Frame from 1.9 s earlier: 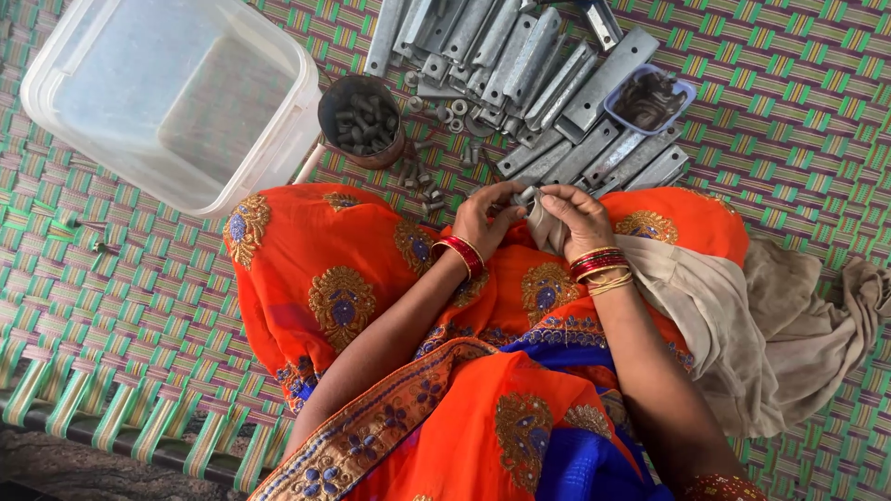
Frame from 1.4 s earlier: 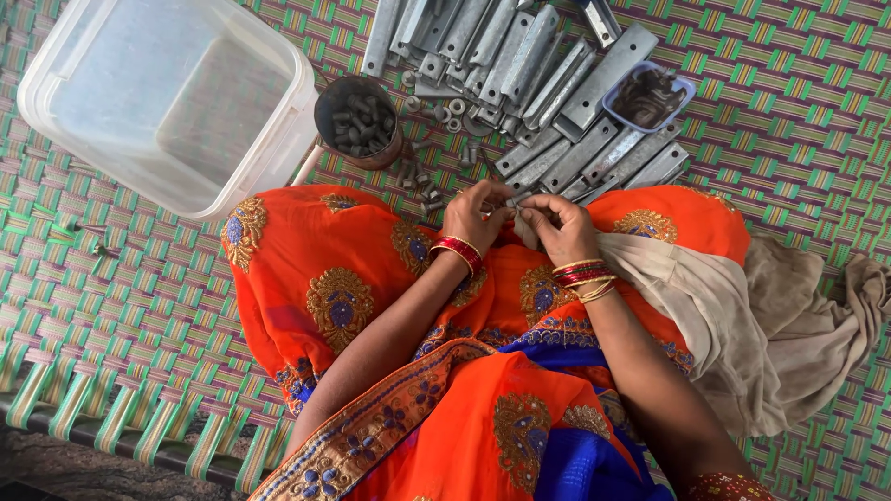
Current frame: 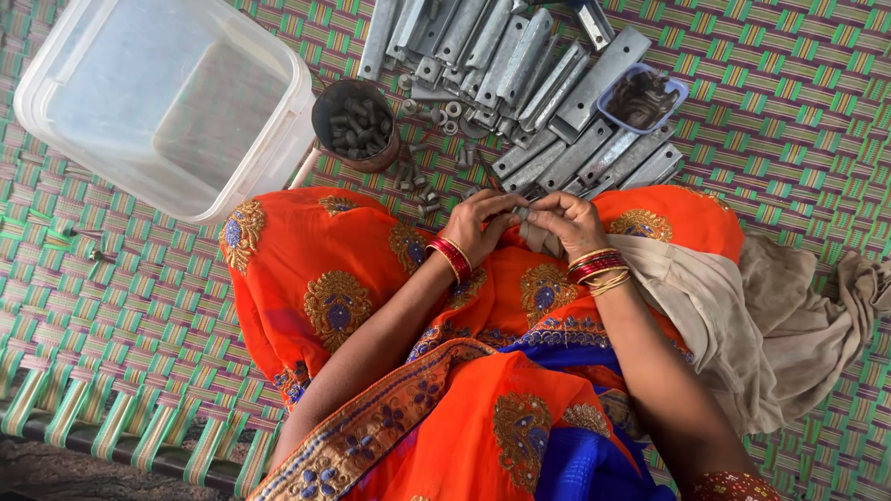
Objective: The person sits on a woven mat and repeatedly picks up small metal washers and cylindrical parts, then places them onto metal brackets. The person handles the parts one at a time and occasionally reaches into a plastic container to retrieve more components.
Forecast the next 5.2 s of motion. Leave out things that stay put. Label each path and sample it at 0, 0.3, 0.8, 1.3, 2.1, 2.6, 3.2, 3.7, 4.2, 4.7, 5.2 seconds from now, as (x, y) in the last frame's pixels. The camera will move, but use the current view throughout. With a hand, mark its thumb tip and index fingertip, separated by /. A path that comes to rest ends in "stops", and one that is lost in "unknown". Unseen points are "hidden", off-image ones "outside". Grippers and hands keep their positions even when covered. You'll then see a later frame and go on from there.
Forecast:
small metal bolt: (521, 212) (521, 201) (522, 208) (520, 208) (518, 208) (521, 209) (512, 193) (518, 202) (356, 122) hidden hidden
handful of metal bolts: (414, 184) (414, 184) (414, 184) (414, 184) (414, 184) (414, 184) (414, 184) (414, 184) (414, 184) (432, 187) (449, 190)
left hand: (514, 217)/(521, 201) (517, 207)/(514, 196) (518, 212)/(522, 196) (517, 213)/(518, 198) (509, 212)/(509, 200) (508, 219)/(526, 205) (496, 185)/(508, 181) (506, 199)/(513, 195) (349, 118)/(341, 113) (426, 180)/(427, 163) (431, 181)/(431, 171)
right hand: (535, 215)/(534, 211) (531, 206)/(534, 202) (529, 217)/(534, 213) (523, 219)/(530, 213) (523, 219)/(524, 207) (539, 208)/(538, 201) (534, 214)/(537, 203) (546, 197)/(544, 193) (517, 209)/(517, 205) stops

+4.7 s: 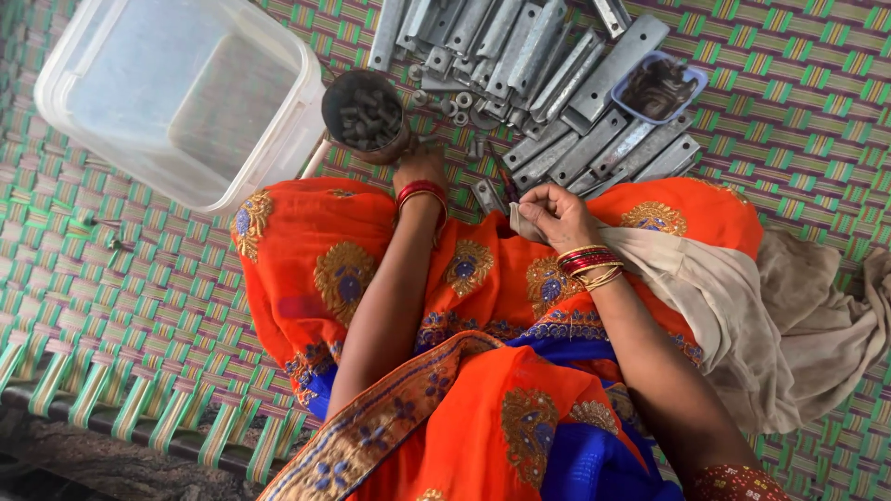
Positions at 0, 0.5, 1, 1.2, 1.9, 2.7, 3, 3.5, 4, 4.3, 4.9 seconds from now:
small metal bolt: hidden hidden (497, 183) (520, 203) (522, 203) (519, 197) (528, 196) (525, 194) (530, 200) (530, 194) (528, 192)
handful of metal bolts: (438, 184) (455, 188) (470, 191) (447, 201) stops
left hand: (432, 178)/(433, 161) (437, 179)/(437, 169) (490, 190)/(491, 170) (514, 214)/(515, 199) (513, 211)/(515, 197) (510, 188)/(511, 213) (519, 191)/(516, 202) (506, 203)/(514, 189) (512, 212)/(529, 196) (523, 206)/(521, 193) (523, 196)/(520, 214)
right hand: (523, 206)/(523, 205) (523, 207)/(524, 207) (542, 195)/(544, 183) (548, 198)/(545, 191) (533, 201)/(533, 197) (529, 204)/(534, 194) (542, 196)/(538, 191) (536, 198)/(539, 188) (542, 191)/(533, 197) (542, 199)/(536, 198) (540, 196)/(539, 191)

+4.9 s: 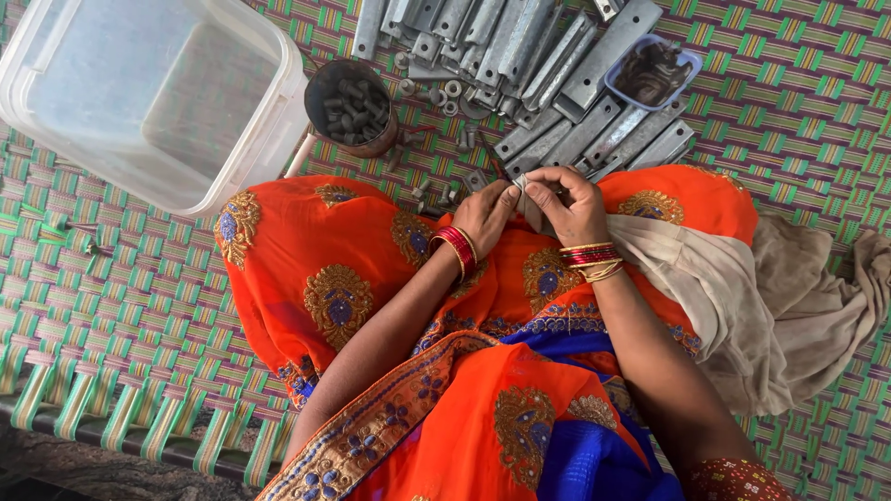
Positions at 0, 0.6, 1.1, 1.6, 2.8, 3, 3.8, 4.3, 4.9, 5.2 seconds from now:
left hand: (514, 188)/(511, 206) (519, 198)/(509, 209) (496, 179)/(497, 211) (500, 179)/(505, 207) (511, 194)/(512, 197) (505, 186)/(508, 208) (513, 186)/(516, 220) (520, 199)/(512, 206) (508, 178)/(516, 211) (521, 190)/(513, 197)

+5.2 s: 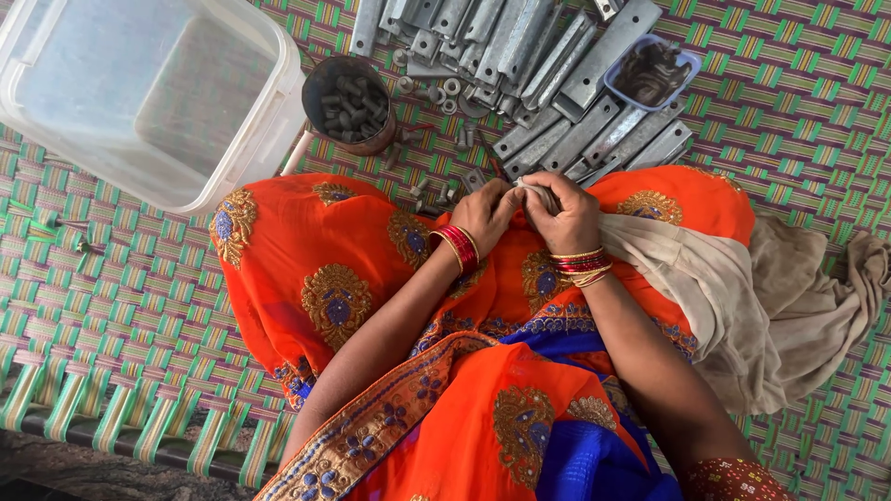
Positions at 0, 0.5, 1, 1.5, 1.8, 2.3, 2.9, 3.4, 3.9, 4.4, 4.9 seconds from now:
left hand: (519, 190)/(510, 197) (498, 178)/(510, 205) (507, 184)/(514, 214) (509, 196)/(510, 181) (502, 188)/(510, 181) (502, 184)/(510, 175) (509, 189)/(510, 178) (504, 184)/(508, 175) (498, 180)/(502, 173) (510, 186)/(501, 185) (509, 184)/(507, 176)

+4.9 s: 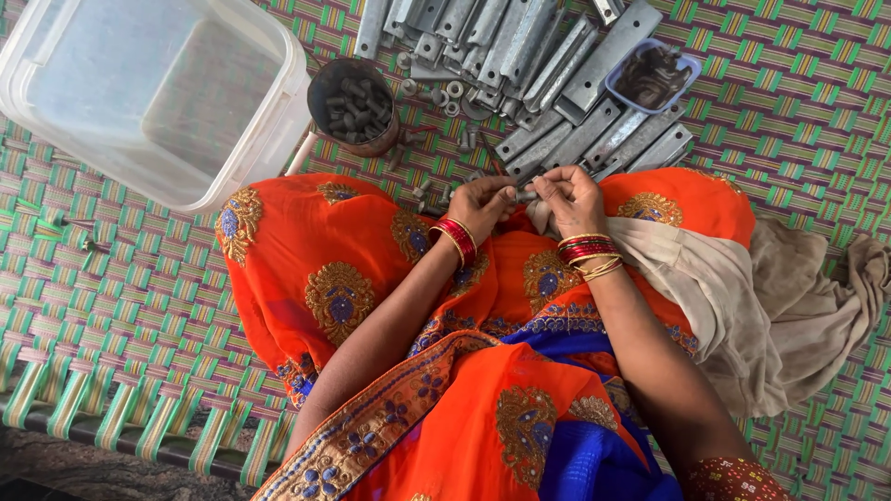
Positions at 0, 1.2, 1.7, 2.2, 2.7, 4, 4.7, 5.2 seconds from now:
beige cloth rag: (738, 301) (525, 203) (741, 305) (753, 311) (748, 309) (705, 285) (703, 284) (715, 278)
small metal bolt: (521, 193) (498, 193) (535, 202) (534, 194) (538, 191) (212, 197) (212, 197) hidden
left hand: (514, 190)/(512, 182) (500, 194)/(502, 176) (529, 208)/(533, 191) (524, 200)/(527, 184) (527, 196)/(530, 181) (483, 166)/(470, 156) (298, 89)/(288, 81) (297, 165)/(296, 132)
right hand: (538, 179)/(545, 177) (515, 169)/(509, 170) (557, 201)/(547, 198) (554, 189)/(544, 189) (541, 197)/(535, 195) (518, 209)/(517, 199) (525, 200)/(519, 194) (528, 201)/(522, 196)

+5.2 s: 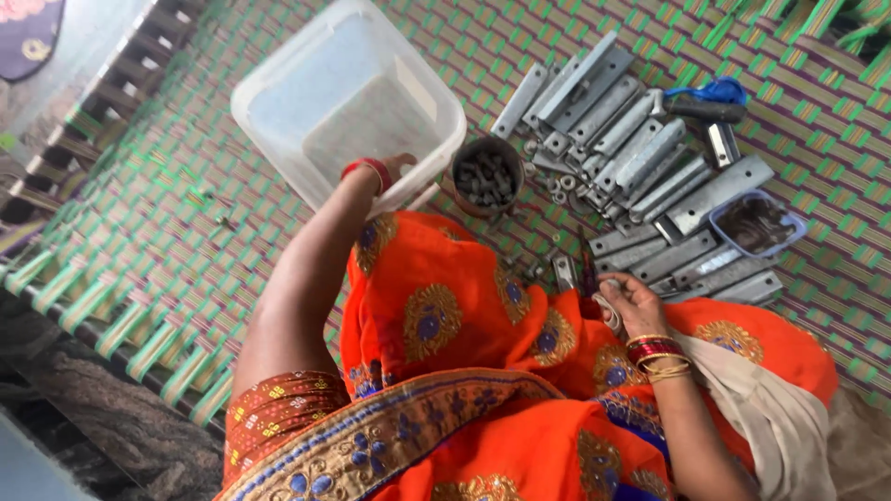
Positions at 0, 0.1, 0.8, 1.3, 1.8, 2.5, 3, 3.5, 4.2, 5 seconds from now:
beige cloth rag: (780, 420) (777, 415) (759, 397) (778, 408) (791, 445) (806, 448) (810, 439) stops
small metal bolt: hidden hidden hidden hidden hidden (599, 264) (617, 272) (612, 260) (623, 275) (613, 264)
left hand: (410, 189)/(418, 163) (416, 182)/(428, 156) (363, 196)/(363, 188) (371, 170)/(344, 166) (536, 180)/(520, 158) (594, 264)/(592, 263) (609, 272)/(610, 266) (600, 261)/(600, 256) (610, 275)/(616, 270) (602, 270)/(607, 260)
right hand: (604, 285)/(599, 278) (602, 286)/(598, 280) (599, 287)/(597, 279) (597, 287)/(594, 280) (635, 276)/(613, 271) (634, 273)/(634, 266) (653, 268)/(666, 265) (633, 274)/(633, 267) (638, 267)/(637, 263) (618, 272)/(622, 256)

